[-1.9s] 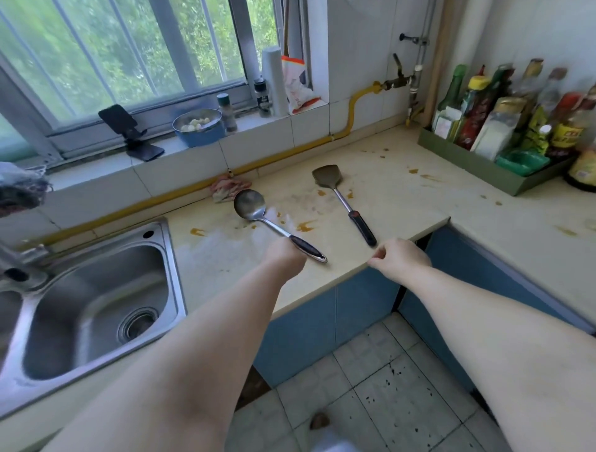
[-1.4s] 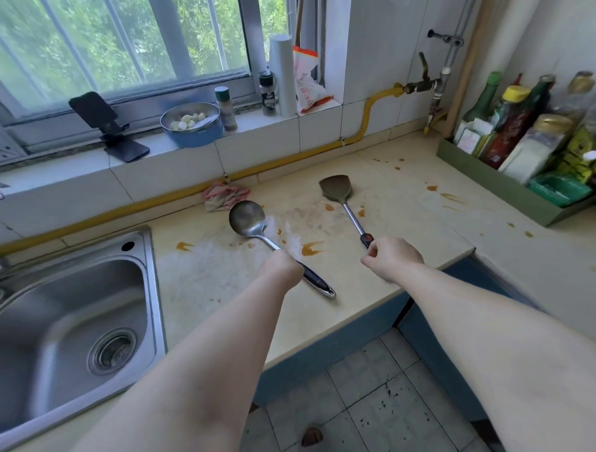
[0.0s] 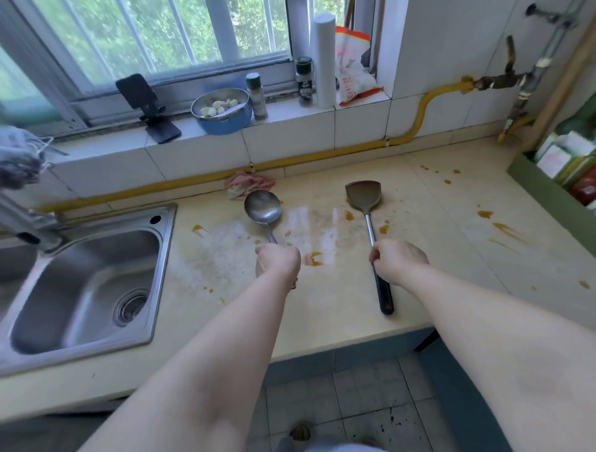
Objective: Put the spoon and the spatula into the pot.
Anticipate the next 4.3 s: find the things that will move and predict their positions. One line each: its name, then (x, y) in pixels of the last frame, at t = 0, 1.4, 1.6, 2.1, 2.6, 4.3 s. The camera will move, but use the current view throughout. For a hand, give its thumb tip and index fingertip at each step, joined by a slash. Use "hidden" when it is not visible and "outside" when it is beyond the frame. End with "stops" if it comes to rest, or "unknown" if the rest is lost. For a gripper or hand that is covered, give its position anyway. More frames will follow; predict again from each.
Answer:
steel ladle with black handle: (268, 228) (448, 216) (451, 224) (467, 221) (485, 255) hidden
metal spatula with black handle: (371, 233) (373, 236) (375, 234) (377, 217) (392, 233) hidden
left hand: (285, 253)/(275, 254) (385, 265)/(370, 274) (393, 274)/(370, 267) (385, 246)/(381, 248) (393, 264)/(385, 263) unknown
right hand: (384, 258)/(372, 259) (448, 232)/(440, 237) (443, 241)/(445, 247) (459, 253)/(454, 249) (478, 284)/(465, 281) unknown

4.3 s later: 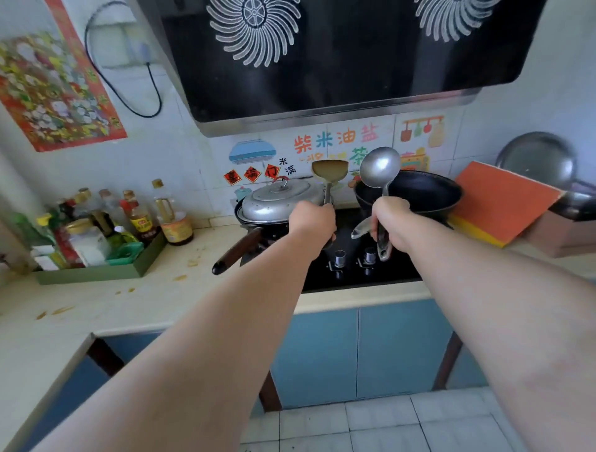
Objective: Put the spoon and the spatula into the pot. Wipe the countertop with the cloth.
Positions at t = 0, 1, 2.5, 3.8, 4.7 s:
steel ladle with black handle: (384, 189) (417, 183) (425, 198) hidden hidden
metal spatula with black handle: (329, 187) (392, 178) (396, 199) hidden hidden
left hand: (323, 212)/(327, 223) (385, 187)/(387, 187) (261, 202)/(263, 218) unknown
right hand: (373, 211)/(374, 211) (416, 199)/(409, 198) (284, 200)/(281, 215) outside outside

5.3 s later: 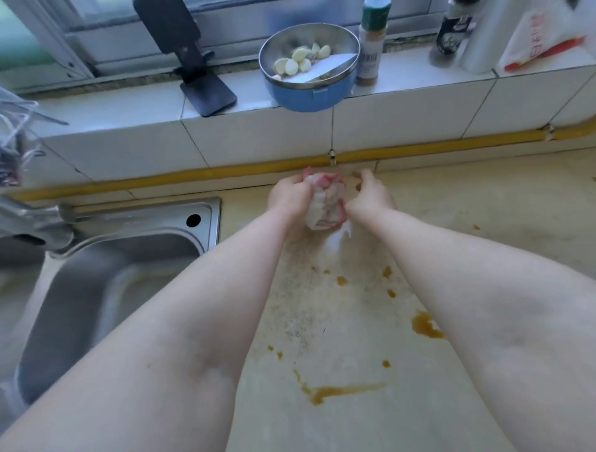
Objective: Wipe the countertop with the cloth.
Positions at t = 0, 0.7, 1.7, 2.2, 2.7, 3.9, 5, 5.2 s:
white cloth with pink trim: (324, 199) (255, 364) outside (249, 383) (252, 264) (343, 229) (363, 210) (409, 207)
left hand: (313, 188)/(320, 185) (225, 295)/(230, 303) outside/(254, 398) (268, 399)/(265, 344) (270, 284)/(260, 246) (379, 241)/(374, 210) (394, 209)/(375, 184) (437, 208)/(420, 183)
right hand: (347, 202)/(353, 174) (300, 322)/(280, 332) outside/(270, 402) (280, 387)/(289, 335) (270, 286)/(278, 242) (385, 254)/(381, 238) (488, 229)/(465, 201) (514, 227)/(492, 199)

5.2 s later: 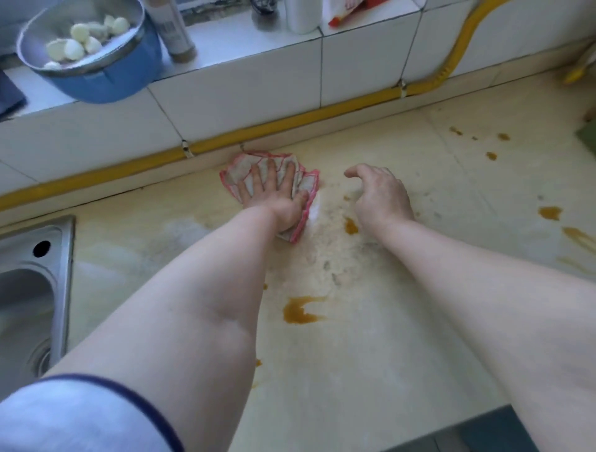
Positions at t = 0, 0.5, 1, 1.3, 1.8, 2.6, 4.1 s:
white cloth with pink trim: (271, 191) (247, 210) (170, 283) (266, 284) (302, 315) outside (378, 355)
left hand: (305, 186)/(289, 161) (275, 207)/(261, 181) (210, 278)/(185, 250) (306, 290)/(284, 252) (338, 344)/(321, 295) outside/(110, 440) (436, 387)/(401, 328)
right hand: (369, 193)/(349, 168) (344, 213)/(318, 194) (329, 267)/(301, 248) (372, 281)/(345, 256) (346, 297)/(335, 282) (254, 433)/(215, 396) (442, 361)/(426, 334)

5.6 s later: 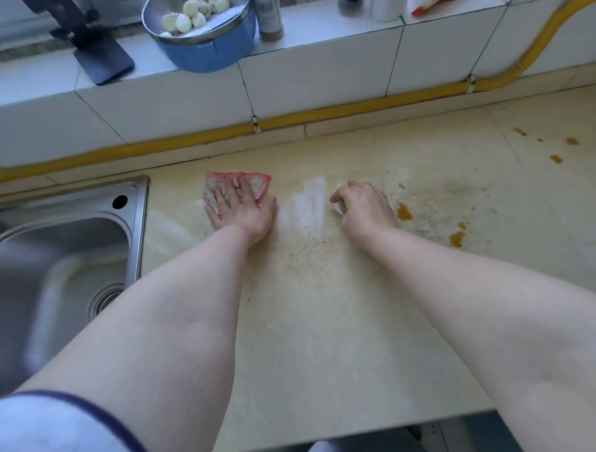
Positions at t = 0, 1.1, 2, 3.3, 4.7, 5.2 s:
white cloth with pink trim: (237, 196) (401, 178) (519, 234) (484, 268) (358, 345) (480, 305)
left hand: (269, 196)/(239, 177) (360, 147)/(359, 112) (388, 162)/(397, 147) (432, 176)/(433, 171) (298, 289)/(304, 277) (416, 255)/(413, 240)
right hand: (345, 207)/(332, 195) (406, 168)/(411, 143) (475, 224)/(511, 198) (440, 268)/(458, 231) (324, 363)/(331, 310) (440, 313)/(452, 265)

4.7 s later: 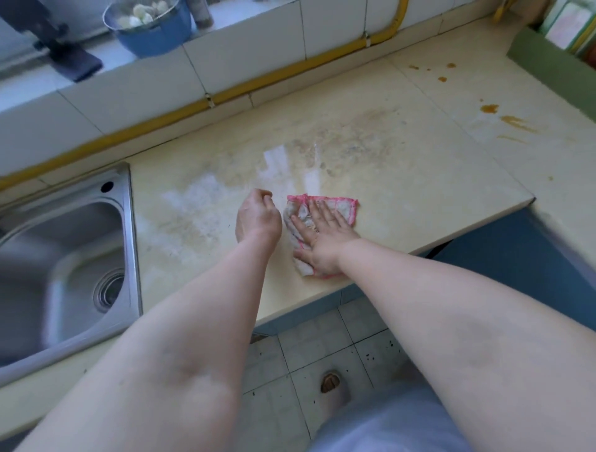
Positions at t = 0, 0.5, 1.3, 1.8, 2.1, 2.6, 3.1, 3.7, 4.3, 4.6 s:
white cloth with pink trim: (319, 230) (403, 183) (421, 134) (397, 84) (405, 67) (454, 71) (520, 116) (491, 143) (453, 91) (452, 66)
left hand: (262, 194)/(267, 191) (345, 152)/(343, 147) (449, 131)/(431, 110) (420, 75)/(395, 62) (427, 56)/(410, 43) (484, 70)/(471, 54) (553, 126)/(542, 100) (521, 151)/(516, 126) (475, 91)/(461, 72) (474, 63)/(458, 46)
right hand: (295, 248)/(294, 212) (375, 195)/(377, 162) (516, 111)/(486, 108) (511, 74)/(487, 68) (509, 68)/(484, 61) (556, 87)/(535, 68) outside outside/(572, 115) (549, 103)/(527, 86) (544, 93)/(526, 76)

